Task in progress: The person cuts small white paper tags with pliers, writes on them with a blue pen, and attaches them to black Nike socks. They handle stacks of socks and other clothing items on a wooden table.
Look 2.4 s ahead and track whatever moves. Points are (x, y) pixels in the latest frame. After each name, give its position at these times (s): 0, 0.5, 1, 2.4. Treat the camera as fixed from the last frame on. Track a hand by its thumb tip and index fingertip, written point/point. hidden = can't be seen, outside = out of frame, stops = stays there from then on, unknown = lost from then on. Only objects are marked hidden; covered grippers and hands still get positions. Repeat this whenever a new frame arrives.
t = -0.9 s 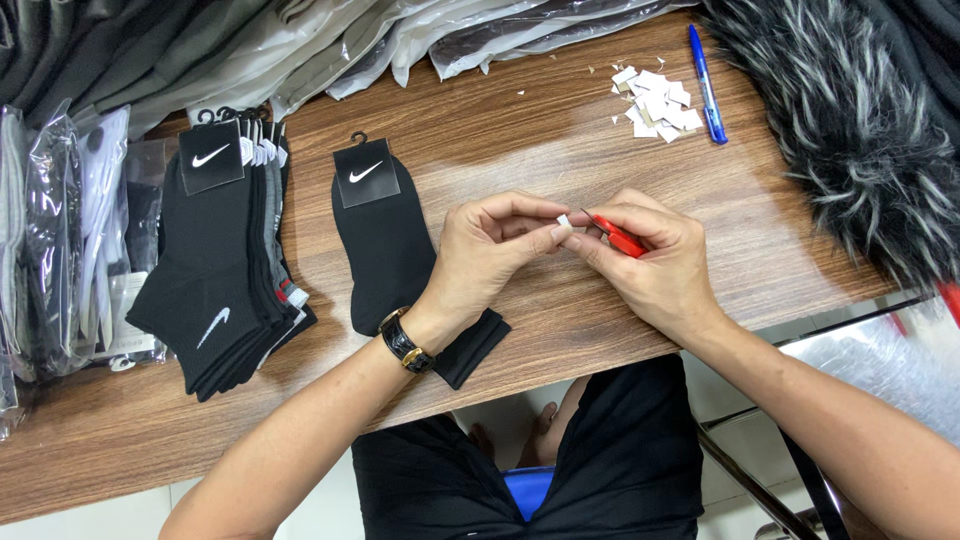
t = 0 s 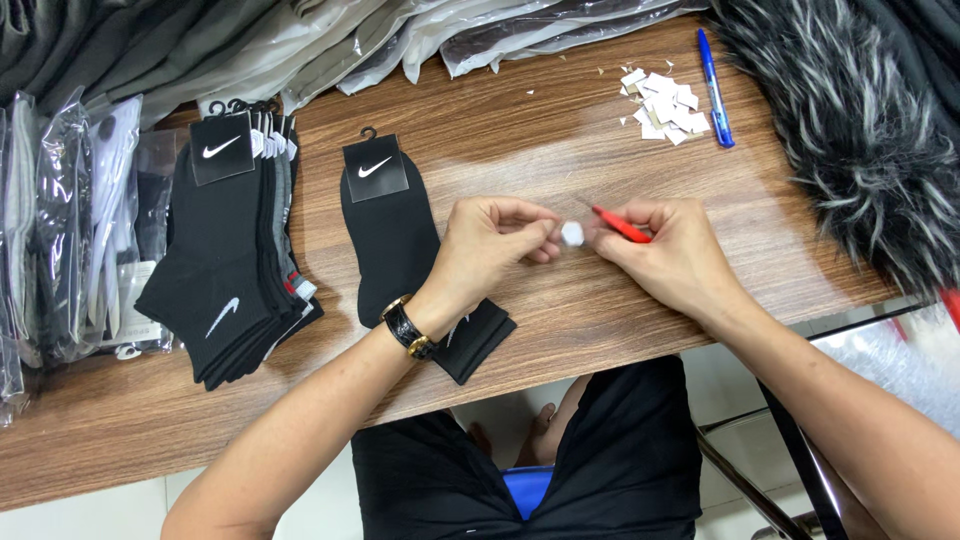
red thread snips: (618, 225) (768, 128) hidden (758, 159)
blue pen: (714, 89) (714, 89) (713, 90) (689, 170)
small white paper tag: (571, 234) (560, 236) (549, 238) (549, 238)
left hand: (546, 222)/(558, 215) (589, 294)/(581, 249) (542, 301)/(552, 250) (528, 285)/(544, 242)
right hand: (591, 239)/(591, 230) (746, 130)/(775, 143) (713, 111)/(742, 112) (653, 177)/(663, 182)

